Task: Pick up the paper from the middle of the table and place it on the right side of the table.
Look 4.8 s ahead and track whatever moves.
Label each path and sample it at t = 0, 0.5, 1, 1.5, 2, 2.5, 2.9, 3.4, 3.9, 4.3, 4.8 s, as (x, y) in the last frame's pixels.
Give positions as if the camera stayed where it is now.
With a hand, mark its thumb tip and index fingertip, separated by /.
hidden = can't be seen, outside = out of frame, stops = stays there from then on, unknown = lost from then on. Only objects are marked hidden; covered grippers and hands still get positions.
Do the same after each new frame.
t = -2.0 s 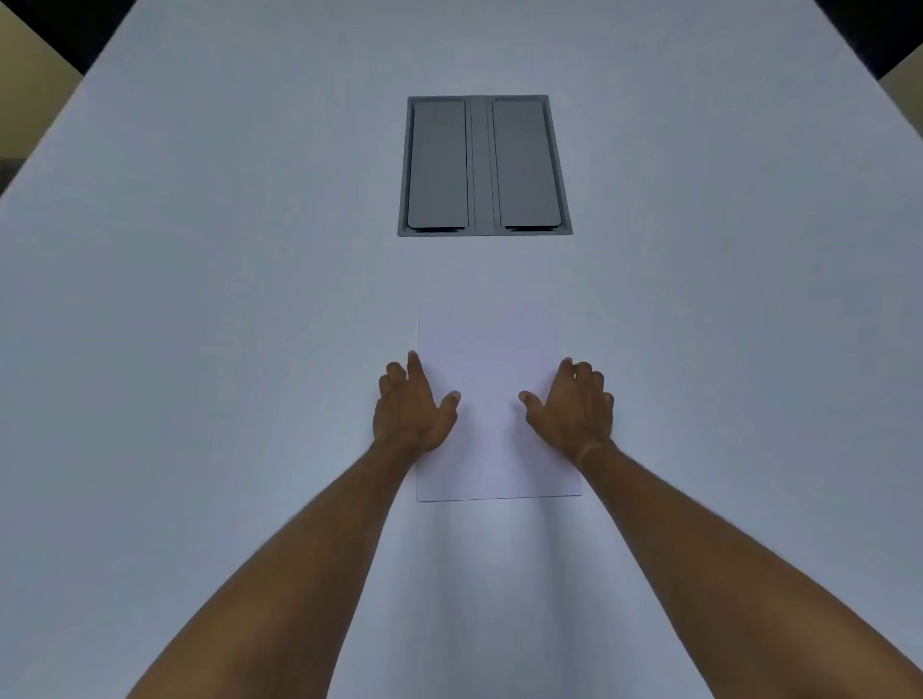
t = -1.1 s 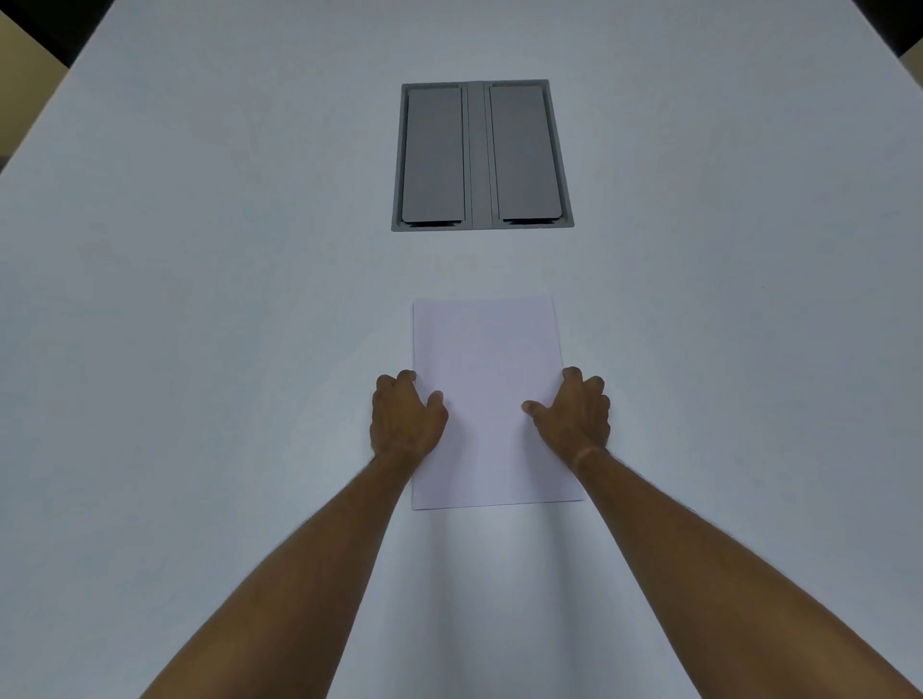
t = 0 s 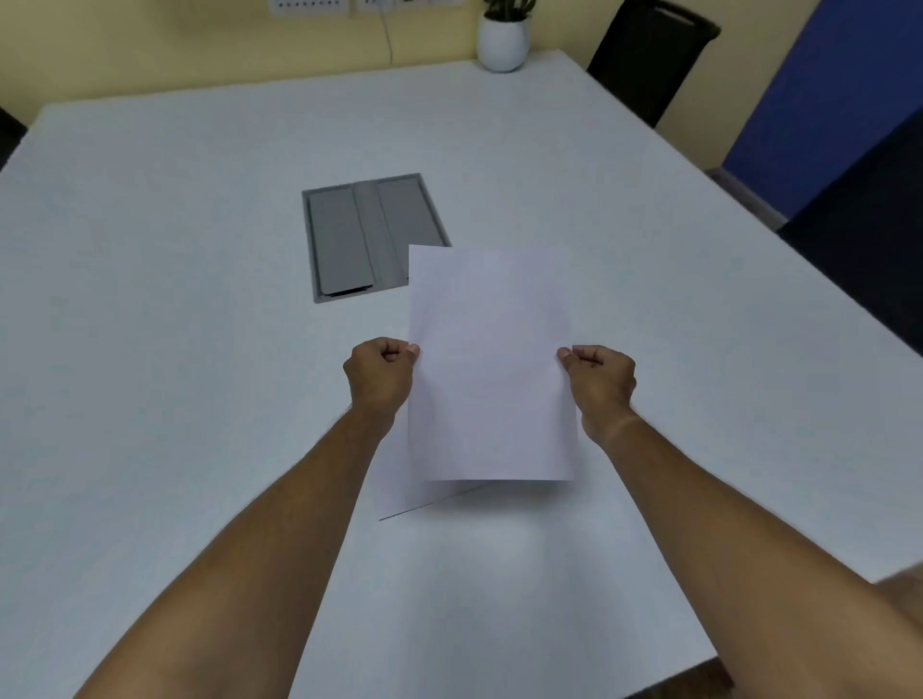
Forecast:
white paper sheet: (490, 360) (662, 373) outside outside (900, 288) (844, 221) (829, 228) (805, 285) (756, 321) stops
left hand: (414, 346)/(412, 351) (570, 335)/(568, 343) (806, 373)/(809, 384) (867, 334)/(871, 335) (816, 267)/(813, 275) (761, 247)/(772, 251) (764, 269)/(773, 267) (710, 290)/(715, 288) (683, 330)/(684, 334) (678, 343)/(685, 344) (680, 347)/(687, 347)
right hand: (560, 351)/(567, 348) (755, 380)/(762, 379) outside outside outside (902, 274)/outside (875, 267)/(879, 266) (867, 278)/(841, 282) (797, 305)/(808, 302) (788, 307)/(795, 307) (790, 308)/(798, 307)

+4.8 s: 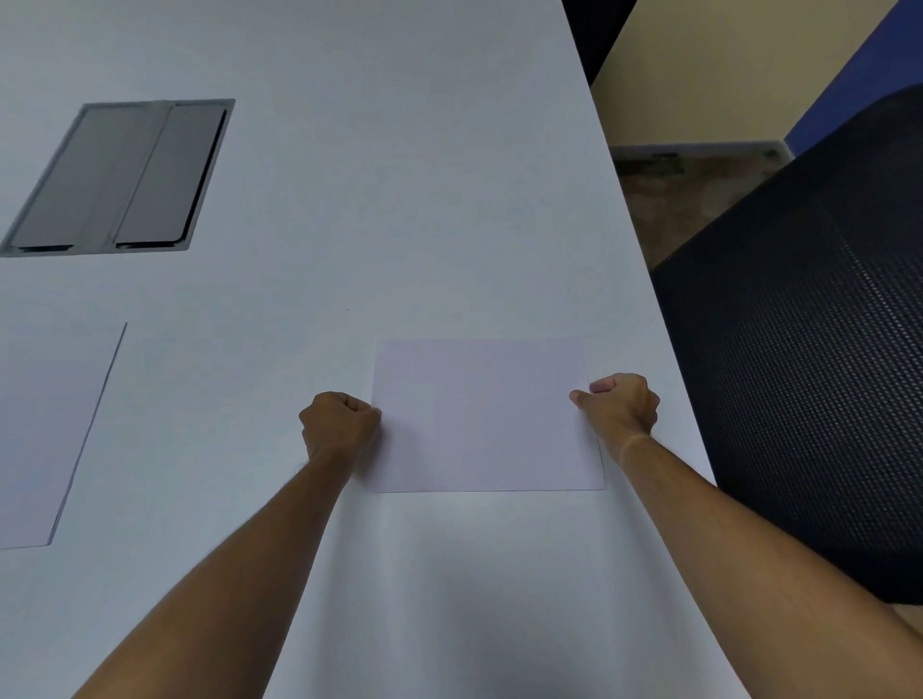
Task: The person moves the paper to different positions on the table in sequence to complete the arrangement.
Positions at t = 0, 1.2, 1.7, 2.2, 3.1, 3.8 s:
left hand: (366, 420)/(372, 423) (387, 392)/(315, 289) (166, 682)/outside unknown
right hand: (573, 394)/(591, 394) (427, 402)/(492, 293) (263, 658)/(350, 478) outside outside outside

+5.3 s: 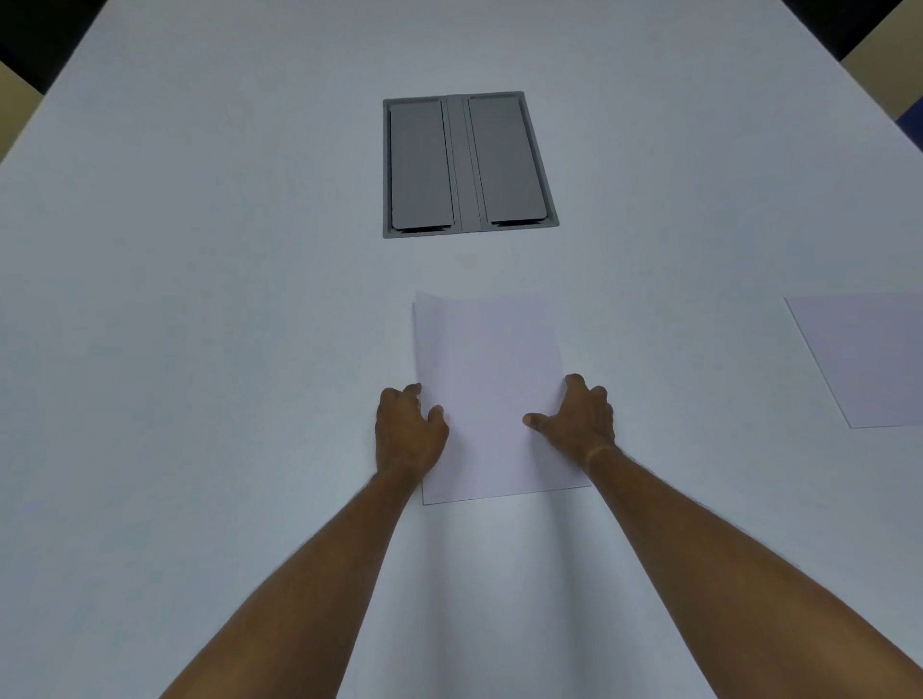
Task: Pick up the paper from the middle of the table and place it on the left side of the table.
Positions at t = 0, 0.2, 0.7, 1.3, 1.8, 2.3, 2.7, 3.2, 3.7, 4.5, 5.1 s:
white paper sheet: (493, 395) (495, 394) (496, 382) (472, 349) (437, 351) (294, 591) outside outside outside outside outside
left hand: (434, 404)/(414, 384) (428, 389)/(421, 388) (424, 387)/(420, 386) (389, 363)/(383, 350) (324, 341)/(320, 346) (109, 544)/(112, 566) outside outside outside outside outside
right hand: (526, 416)/(567, 390) (526, 415)/(567, 390) (561, 372)/(579, 365) (561, 335)/(564, 331) (558, 330)/(563, 322) (484, 454)/(486, 449) (242, 581)/(252, 564) outside outside outside outside

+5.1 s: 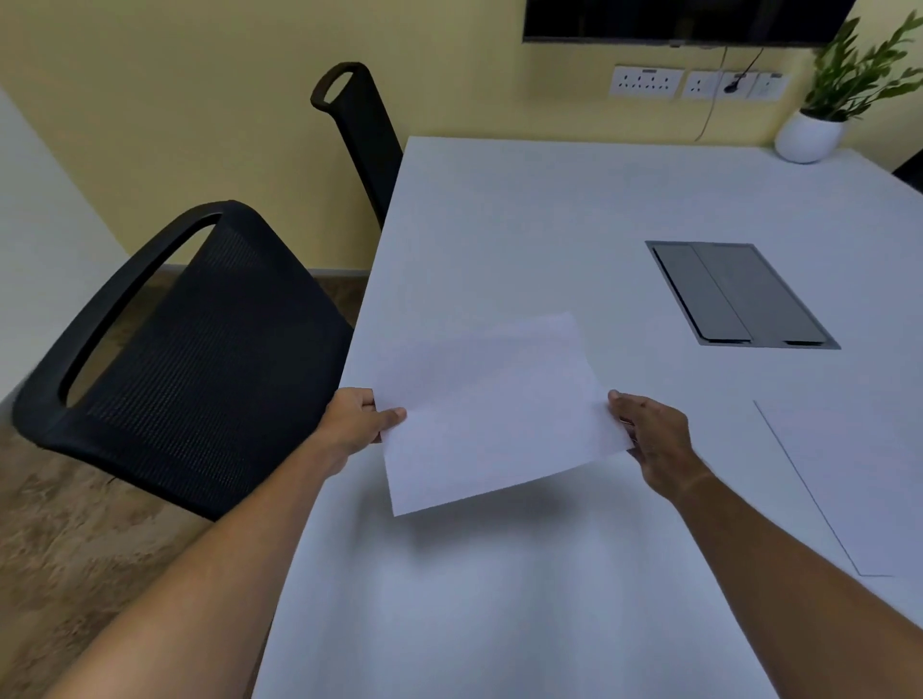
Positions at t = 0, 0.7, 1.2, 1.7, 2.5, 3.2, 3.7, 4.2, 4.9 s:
white paper sheet: (495, 409) (492, 423) (474, 428) (476, 427) (477, 428) (486, 429) stops
left hand: (402, 411)/(401, 405) (409, 409)/(406, 416) (397, 417)/(396, 424) (401, 414)/(398, 419) (400, 413)/(394, 415) (508, 417)/(473, 355) (674, 451)/(635, 363) outside outside
right hand: (608, 397)/(609, 398) (572, 416)/(570, 422) (553, 426)/(553, 426) (552, 428)/(554, 425) (554, 424)/(551, 428) (553, 421)/(595, 372) (717, 469)/(792, 412) outside outside

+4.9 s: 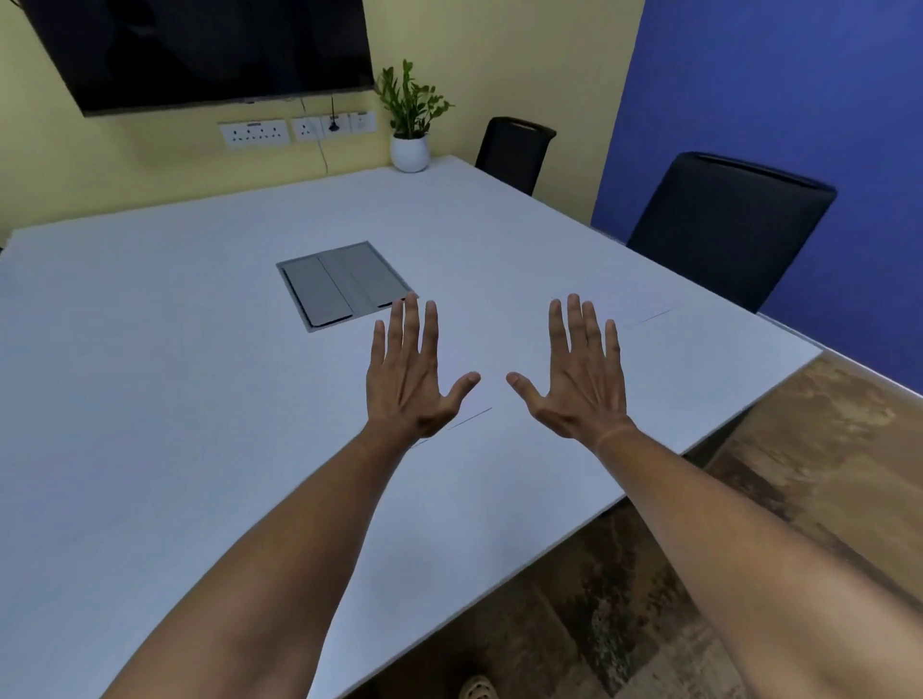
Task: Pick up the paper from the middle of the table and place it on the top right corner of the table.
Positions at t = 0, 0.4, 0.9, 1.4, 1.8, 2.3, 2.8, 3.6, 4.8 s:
white paper sheet: (418, 378) (418, 378) (418, 378) (418, 378) (418, 378) (417, 381) (415, 377) (434, 316) (694, 223)
left hand: (474, 367)/(425, 300) (455, 332)/(407, 290) (430, 342)/(380, 316) (405, 379)/(357, 366) (389, 391)/(359, 402) (384, 389)/(360, 394) (370, 387)/(368, 389) (390, 329)/(386, 329) (632, 186)/(631, 194)
right hand: (514, 370)/(560, 302) (486, 338)/(512, 283) (454, 333)/(466, 285) (438, 356)/(449, 324) (435, 377)/(454, 363) (436, 380)/(453, 363) (437, 365)/(454, 356) (468, 300)/(468, 300) (778, 221)/(774, 223)

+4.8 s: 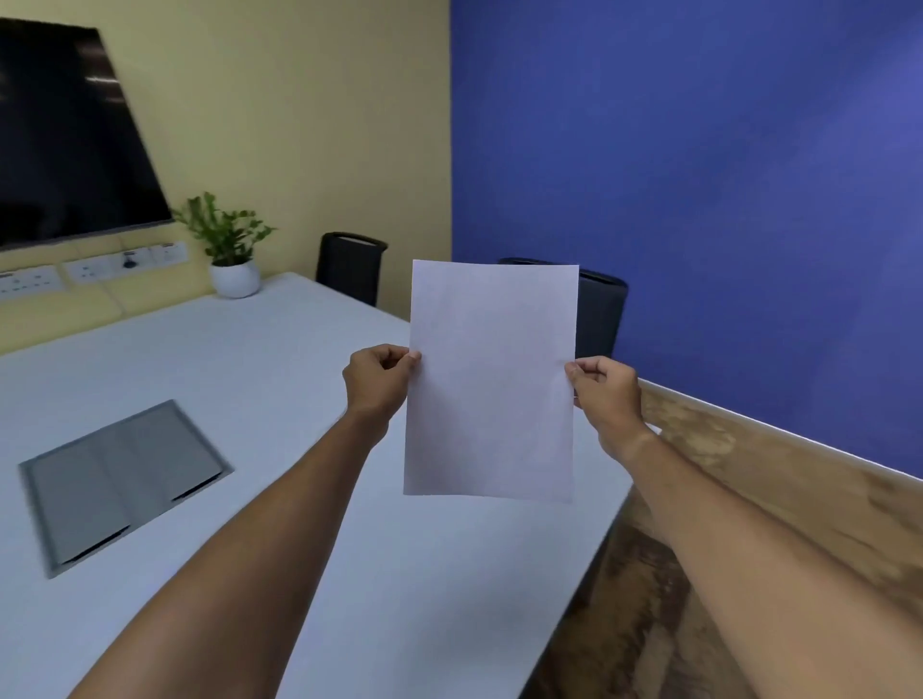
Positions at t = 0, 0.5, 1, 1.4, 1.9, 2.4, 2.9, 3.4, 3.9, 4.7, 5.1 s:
white paper sheet: (492, 379) (720, 348) (787, 319) (749, 284) (693, 252) (638, 229) (561, 218) (492, 222) (436, 226) (342, 242) (306, 246)
left hand: (414, 352)/(416, 360) (650, 310)/(651, 316) (728, 286)/(728, 290) (703, 261)/(703, 266) (659, 238)/(660, 243) (613, 220)/(614, 224) (542, 213)/(541, 217) (478, 219)/(482, 221) (430, 228)/(433, 230) (334, 248)/(339, 248) (301, 258)/(304, 259)
right hand: (569, 367)/(566, 370) (817, 345)/(815, 349) (870, 315)/(870, 316) (809, 277)/(807, 278) (733, 242)/(734, 242) (664, 217)/(664, 217) (579, 206)/(579, 206) (499, 211)/(503, 210) (435, 213)/(436, 211) (355, 237)/(353, 238) (332, 252)/(339, 249)

